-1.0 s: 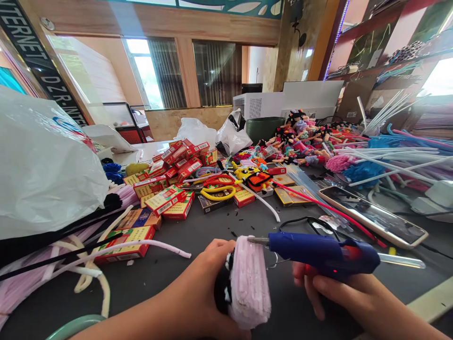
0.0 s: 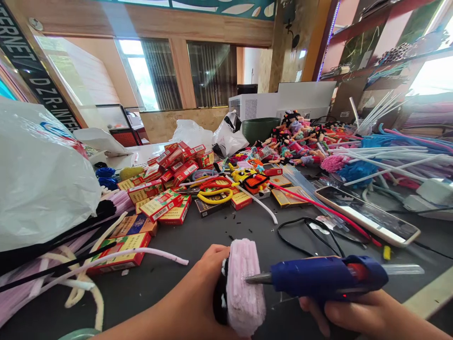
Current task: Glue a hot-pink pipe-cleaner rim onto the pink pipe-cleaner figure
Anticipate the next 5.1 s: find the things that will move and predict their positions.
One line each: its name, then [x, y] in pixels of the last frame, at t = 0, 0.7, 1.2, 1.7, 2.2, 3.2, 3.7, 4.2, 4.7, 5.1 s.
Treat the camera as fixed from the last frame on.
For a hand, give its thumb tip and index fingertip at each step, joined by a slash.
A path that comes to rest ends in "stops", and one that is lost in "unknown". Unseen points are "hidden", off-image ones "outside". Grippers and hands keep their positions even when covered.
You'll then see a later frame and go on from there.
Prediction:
pale pink pipe-cleaner figure with eyes: [242, 286] [240, 282] [245, 283] [246, 284] [245, 284] [245, 283] [248, 286] [248, 286] [249, 288] [250, 292]
blue hot glue gun: [326, 279] [316, 270] [320, 271] [324, 271] [328, 272] [326, 269] [329, 268] [327, 266] [325, 262] [326, 261]
left hand: outside/[248, 272] outside/[246, 267] outside/[251, 266] outside/[250, 263] outside/[252, 268] outside/[253, 268] outside/[251, 264] outside/[251, 263] outside/[251, 268] outside/[255, 270]
right hand: [318, 305]/[304, 311] [310, 300]/[293, 302] unknown

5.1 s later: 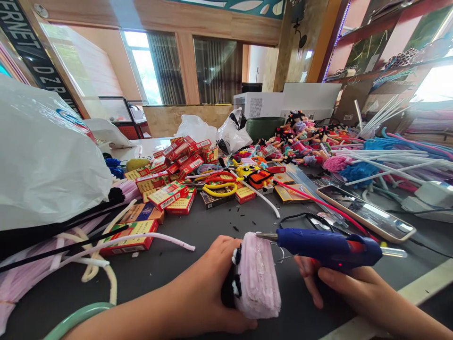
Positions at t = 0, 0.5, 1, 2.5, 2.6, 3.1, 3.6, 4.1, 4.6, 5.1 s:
pale pink pipe-cleaner figure with eyes: [255, 275] [254, 274] [254, 275] [254, 266] [254, 265] [255, 264] [252, 264] [252, 265] [252, 266] [249, 261]
blue hot glue gun: [328, 248] [330, 257] [333, 266] hidden [338, 265] [340, 259] [340, 261] [338, 262] [340, 260] [345, 274]
left hand: outside/[260, 256] [251, 337]/[260, 258] [252, 339]/[260, 260] [258, 325]/[253, 254] [259, 326]/[253, 256] [258, 324]/[253, 255] [258, 325]/[251, 258] [259, 332]/[254, 257] [256, 327]/[254, 253] [251, 314]/[249, 248]
right hand: [312, 265]/[301, 279] [314, 277]/[315, 306] [318, 291]/[305, 292] unknown

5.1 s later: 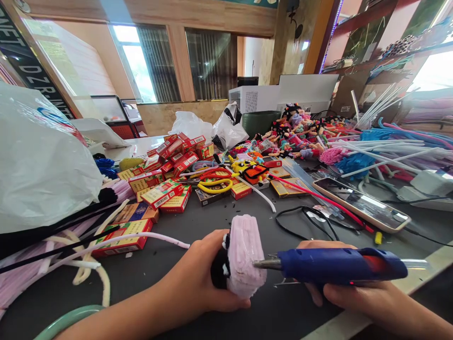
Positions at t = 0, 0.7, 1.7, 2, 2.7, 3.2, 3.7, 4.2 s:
pale pink pipe-cleaner figure with eyes: [243, 257] [247, 274] [247, 284] [248, 279] [251, 276] [251, 274] [250, 268] [249, 266]
blue hot glue gun: [338, 266] [335, 254] [332, 253] [330, 250] [328, 245] [330, 246] [333, 256] [331, 258]
left hand: [245, 309]/[243, 244] [241, 283]/[251, 240] [237, 278]/[250, 242] [238, 283]/[249, 239] [241, 300]/[251, 243] [241, 306]/[252, 242] [241, 303]/[249, 241] [244, 304]/[248, 243]
right hand: [316, 293]/[295, 276] [322, 279]/[298, 275] [331, 280]/[303, 285] [328, 278]/[304, 286] [316, 268]/[314, 284] [319, 267]/[310, 287] [325, 283]/[306, 290] [322, 281]/[315, 306]

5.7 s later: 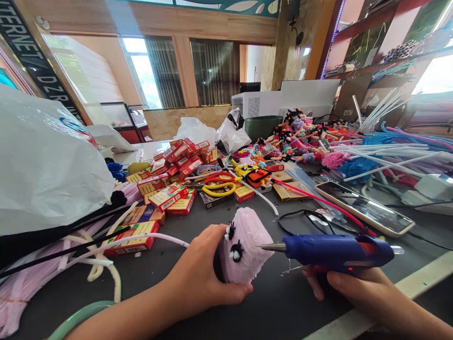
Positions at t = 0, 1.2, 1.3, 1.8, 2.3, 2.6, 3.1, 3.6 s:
pale pink pipe-cleaner figure with eyes: [245, 247] [241, 244] [240, 245] [239, 241] [241, 237] [246, 241] [252, 253] [256, 268]
blue hot glue gun: [335, 253] [335, 256] [335, 267] [334, 275] [341, 261] [344, 261] [341, 266] [339, 263]
left hand: [243, 287]/[236, 247] [239, 278]/[228, 250] [238, 278]/[227, 250] [235, 273]/[226, 247] [234, 264]/[230, 235] [236, 270]/[236, 234] [240, 282]/[244, 237] [240, 284]/[248, 241]
right hand: [321, 271]/[317, 293] [299, 264]/[310, 271] [298, 267]/[306, 271] [302, 268]/[303, 268] [305, 267]/[312, 274] [318, 273]/[307, 264] [319, 282]/[315, 283] [320, 277]/[304, 262]

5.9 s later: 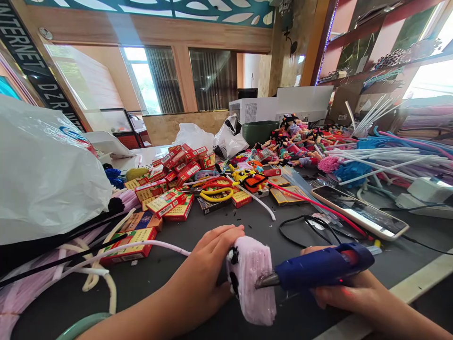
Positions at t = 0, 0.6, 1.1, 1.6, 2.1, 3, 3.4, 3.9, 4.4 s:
pale pink pipe-cleaner figure with eyes: [251, 279] [253, 282] [247, 272] [240, 257] [241, 273] [241, 276] [242, 267] [244, 271] [247, 265]
blue hot glue gun: [323, 267] [325, 256] [329, 259] [321, 267] [312, 260] [305, 245] [312, 243] [312, 245] [317, 240]
left hand: [227, 280]/[247, 238] [234, 293]/[248, 240] [235, 285]/[242, 237] [241, 283]/[239, 233] [235, 276]/[242, 235] [229, 274]/[243, 237] [230, 276]/[240, 234] [235, 283]/[242, 237] [244, 308]/[239, 233]
right hand: [308, 289]/[298, 269] [309, 274]/[306, 282] [313, 276]/[304, 281] [303, 289]/[295, 268] [297, 280]/[307, 282] [299, 263]/[309, 278] [304, 260]/[300, 270] [303, 265]/[303, 275] [301, 259]/[299, 264]

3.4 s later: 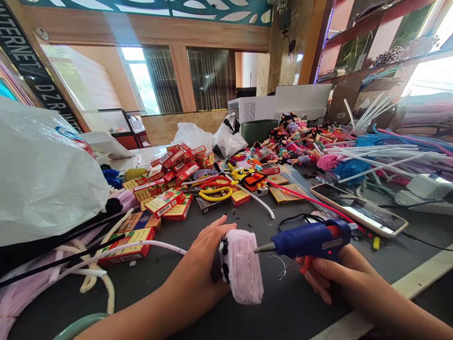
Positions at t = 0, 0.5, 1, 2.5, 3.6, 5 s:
blue hot glue gun: [311, 241] [311, 243] [316, 237] [323, 244] [324, 245] [326, 248]
left hand: [229, 276]/[239, 233] [234, 283]/[241, 236] [243, 307]/[238, 231] [247, 333]/[242, 243] [246, 331]/[246, 244] [247, 332]/[240, 245]
right hand: [303, 258]/[300, 268] [302, 263]/[302, 273] [300, 257]/[298, 262] [312, 264]/[296, 269] [311, 261]/[309, 278] [322, 266]/[312, 287]

